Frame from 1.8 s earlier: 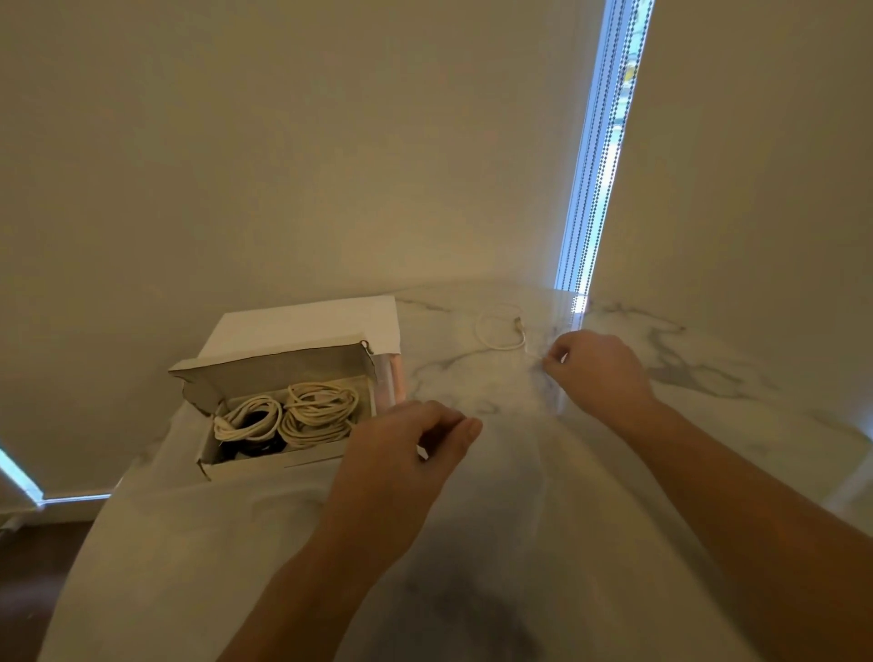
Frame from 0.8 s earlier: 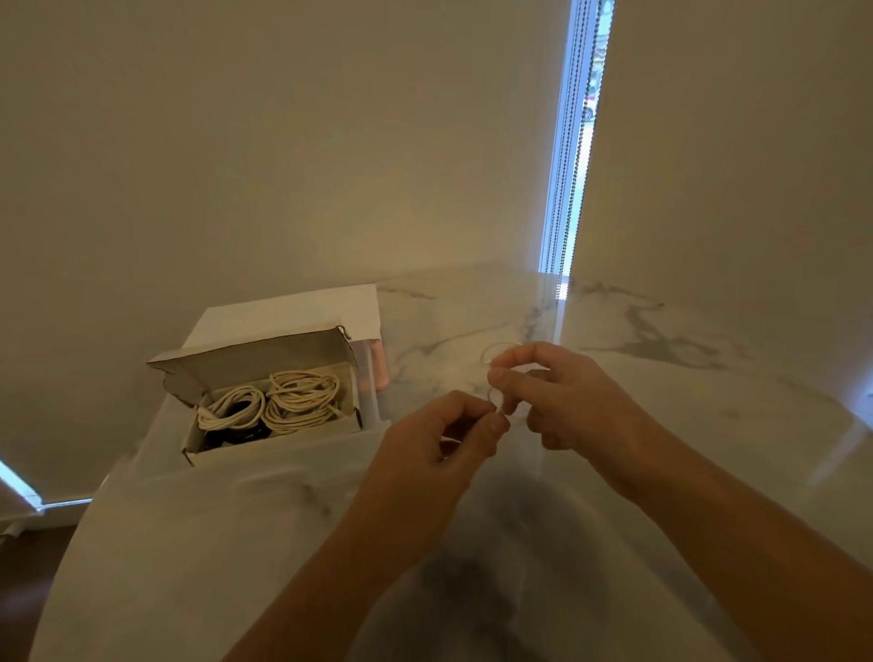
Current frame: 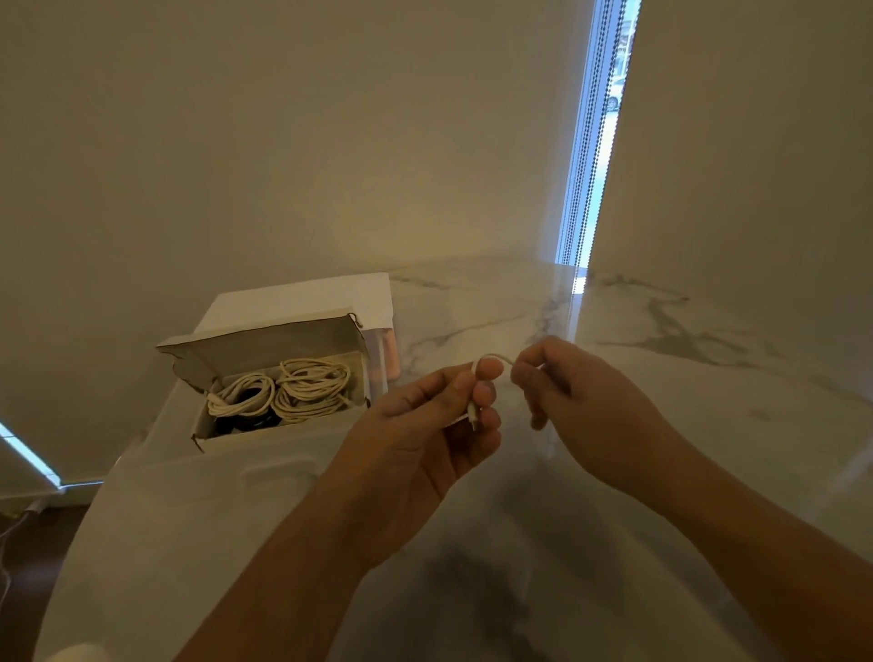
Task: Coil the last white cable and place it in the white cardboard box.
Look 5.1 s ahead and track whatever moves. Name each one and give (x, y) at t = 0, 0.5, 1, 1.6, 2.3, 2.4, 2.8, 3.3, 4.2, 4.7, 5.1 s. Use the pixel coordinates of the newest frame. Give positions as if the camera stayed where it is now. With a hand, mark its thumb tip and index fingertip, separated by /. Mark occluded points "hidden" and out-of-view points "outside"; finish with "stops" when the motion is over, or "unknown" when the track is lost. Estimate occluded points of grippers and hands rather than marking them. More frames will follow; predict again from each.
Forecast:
white USB cable: (491, 360) (439, 396) (454, 410) (488, 385) (443, 351) (438, 350) (402, 347) (406, 358) (479, 400) (486, 428) (495, 390)
left hand: (469, 383)/(506, 370) (387, 341)/(416, 319) (440, 370)/(471, 363) (466, 388)/(522, 388) (411, 340)/(461, 321) (402, 336)/(449, 316) (373, 328)/(402, 301) (385, 343)/(397, 307) (463, 389)/(507, 378) (467, 416)/(527, 422) (488, 396)/(517, 409)
right hand: (517, 364)/(518, 383) (456, 437)/(454, 431) (483, 419)/(483, 423) (531, 354)/(513, 340) (495, 380)/(471, 343) (487, 391)/(463, 343) (463, 417)/(435, 369) (459, 436)/(425, 391) (509, 408)/(507, 404) (521, 406)/(510, 399) (533, 385)/(515, 379)

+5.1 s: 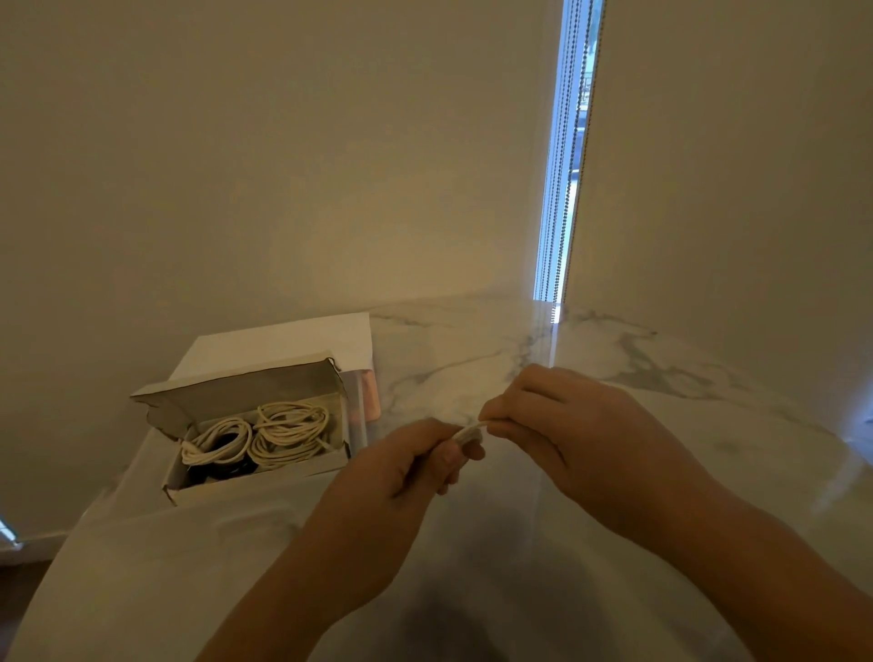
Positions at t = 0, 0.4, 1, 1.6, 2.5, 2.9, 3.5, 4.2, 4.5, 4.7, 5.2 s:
white USB cable: (467, 435) (448, 432) (458, 421) (463, 444) (422, 428) (445, 433) (447, 414) (457, 420) (450, 416) (451, 416) (463, 423)
left hand: (459, 442)/(488, 454) (428, 420)/(456, 428) (427, 419)/(464, 421) (440, 430)/(465, 422) (408, 416)/(422, 409) (424, 427)/(441, 412) (424, 420)/(446, 392) (431, 422)/(453, 399) (417, 415)/(437, 390) (421, 415)/(444, 393) (431, 422)/(455, 404)
right hand: (503, 429)/(487, 422) (523, 406)/(514, 397) (507, 389)/(493, 395) (480, 389)/(451, 418) (520, 405)/(513, 398) (564, 359)/(560, 349) (535, 397)/(544, 394) (497, 404)/(477, 421) (479, 416)/(453, 437) (484, 416)/(467, 450) (472, 424)/(467, 483)

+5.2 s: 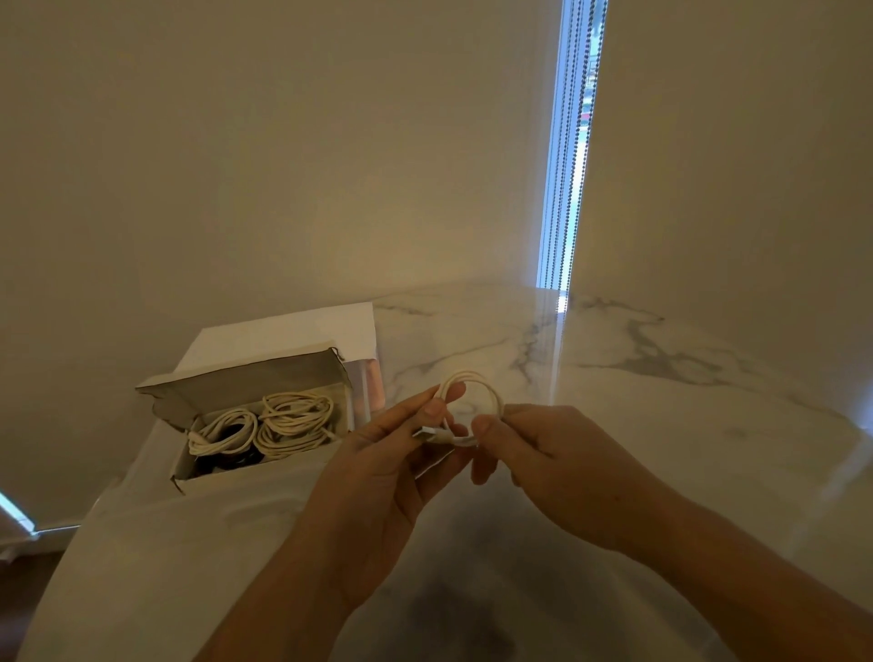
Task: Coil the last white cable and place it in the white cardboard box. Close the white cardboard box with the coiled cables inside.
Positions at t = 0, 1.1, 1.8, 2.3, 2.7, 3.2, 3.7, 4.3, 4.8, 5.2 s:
white USB cable: (468, 410) (407, 376) (234, 419) (208, 426) (218, 436) (213, 431) (178, 438) stops
small white cardboard box: (254, 424) (254, 424) (254, 424) (254, 424) (254, 424) (254, 424) (235, 428) (252, 423) (252, 429) (257, 432)
left hand: (436, 409)/(460, 391) (397, 386)/(393, 358) (221, 412)/(197, 417) (189, 417)/(175, 417) (186, 423)/(183, 423) (194, 423)/(189, 424) (106, 372)/(127, 381) (138, 358)/(155, 406) (139, 378)/(159, 389) (162, 400)/(168, 404)
right hand: (477, 411)/(472, 470) (438, 367)/(443, 405) (253, 398)/(281, 427) (243, 401)/(265, 422) (242, 409)/(260, 414) (244, 395)/(268, 424) (322, 328)/(337, 368) (306, 320)/(327, 351) (306, 347)/(315, 362) (307, 371)/(323, 379)

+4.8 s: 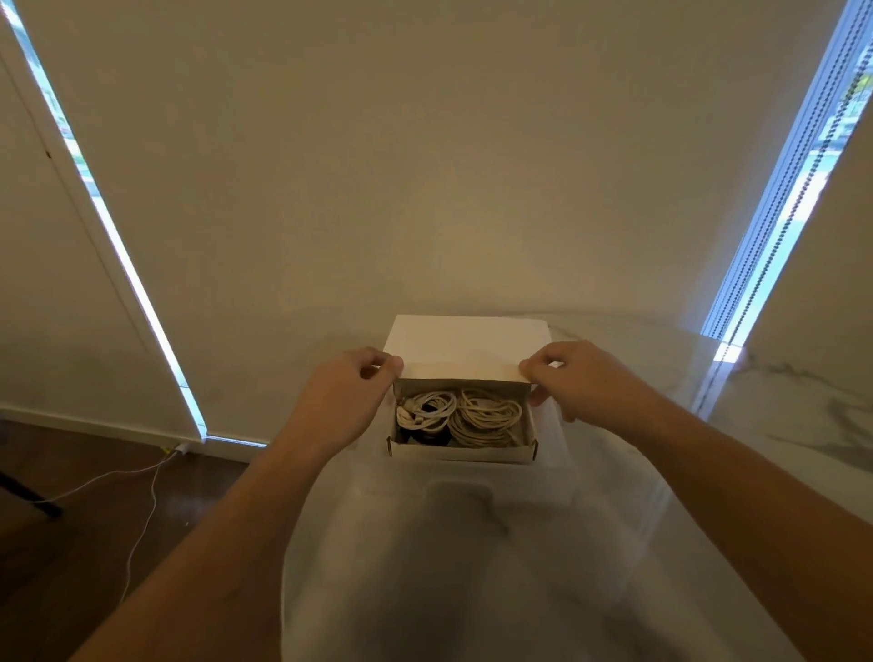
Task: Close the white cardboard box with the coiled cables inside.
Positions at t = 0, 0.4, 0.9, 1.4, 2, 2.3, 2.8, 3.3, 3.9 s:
left hand: (395, 354)/(399, 365) (403, 375)/(401, 378) (409, 411)/(409, 401) (403, 431)/(403, 434) (433, 447)/(425, 421) (433, 446)/(426, 417) (432, 440)/(433, 411) (431, 442)/(431, 409) (427, 424)/(434, 402)
right hand: (523, 358)/(523, 371) (519, 379)/(525, 388) (511, 416)/(529, 413) (509, 435)/(531, 422) (496, 446)/(499, 411) (492, 448)/(501, 415) (492, 445)/(503, 411) (495, 445)/(504, 410) (506, 432)/(507, 405)

